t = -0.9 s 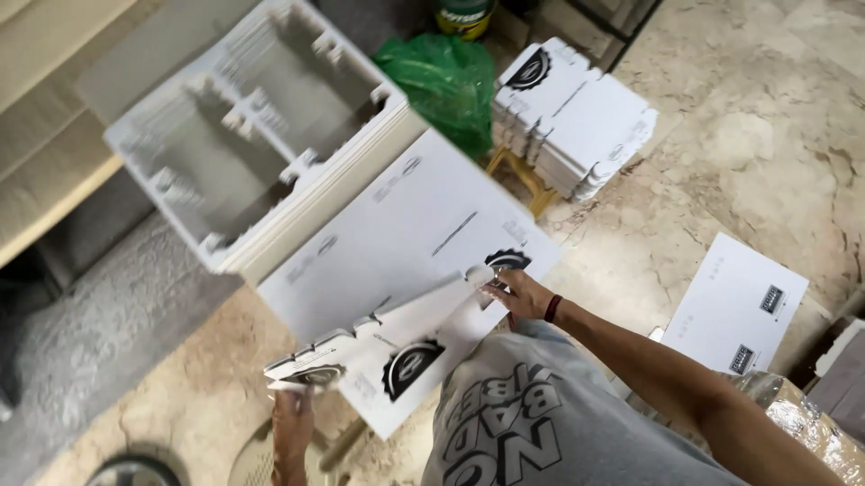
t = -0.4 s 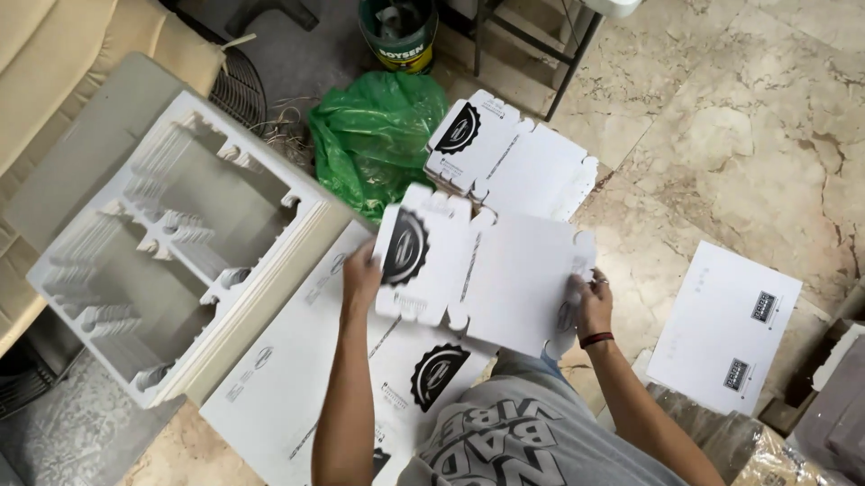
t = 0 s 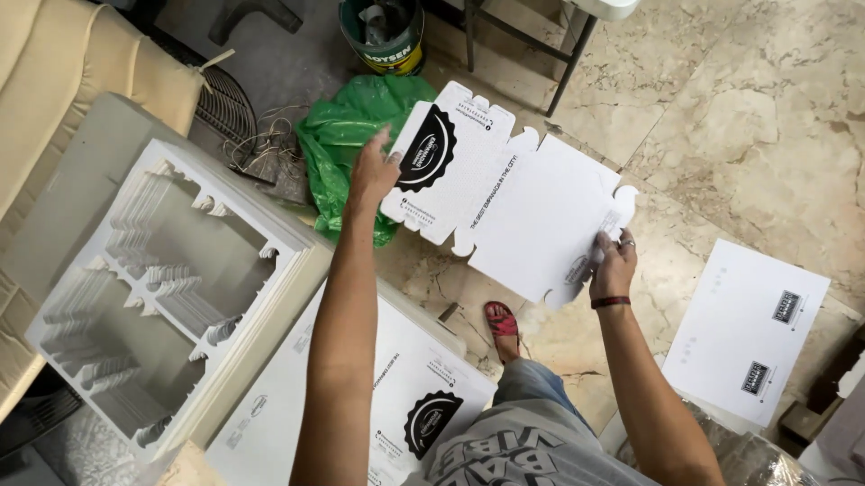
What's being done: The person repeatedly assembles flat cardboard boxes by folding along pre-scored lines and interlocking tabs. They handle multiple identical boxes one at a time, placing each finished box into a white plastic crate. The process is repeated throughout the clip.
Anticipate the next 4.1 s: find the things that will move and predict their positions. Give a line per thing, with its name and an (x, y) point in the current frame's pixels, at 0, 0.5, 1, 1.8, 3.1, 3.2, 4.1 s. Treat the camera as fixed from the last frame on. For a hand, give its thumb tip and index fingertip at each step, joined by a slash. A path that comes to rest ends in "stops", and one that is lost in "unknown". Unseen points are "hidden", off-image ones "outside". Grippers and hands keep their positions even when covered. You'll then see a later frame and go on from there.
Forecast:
large white printed cardboard sheet: (354, 402) (354, 402) (344, 418) (339, 410) (338, 407) (348, 396) (344, 407)
left hand: (397, 158)/(390, 134) (390, 360)/(374, 343) unknown
right hand: (599, 229)/(615, 221) (549, 265)/(557, 272) (470, 350)/(479, 344) (479, 360)/(485, 347) (475, 362)/(483, 348) (473, 363)/(479, 348) (463, 372)/(474, 346)

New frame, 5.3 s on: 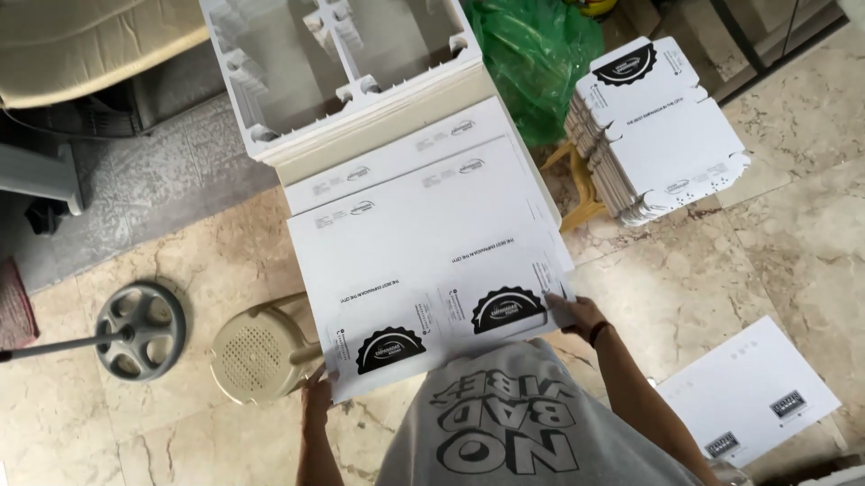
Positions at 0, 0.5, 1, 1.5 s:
large white printed cardboard sheet: (428, 265) (421, 266) (419, 263) (408, 248)
left hand: (334, 371)/(321, 361) (524, 288)/(498, 232) (509, 285)/(503, 231) (501, 240)/(477, 198)
right hand: (554, 297)/(559, 301) (543, 285)/(554, 296) (530, 275)/(537, 292) (536, 235)/(528, 260)

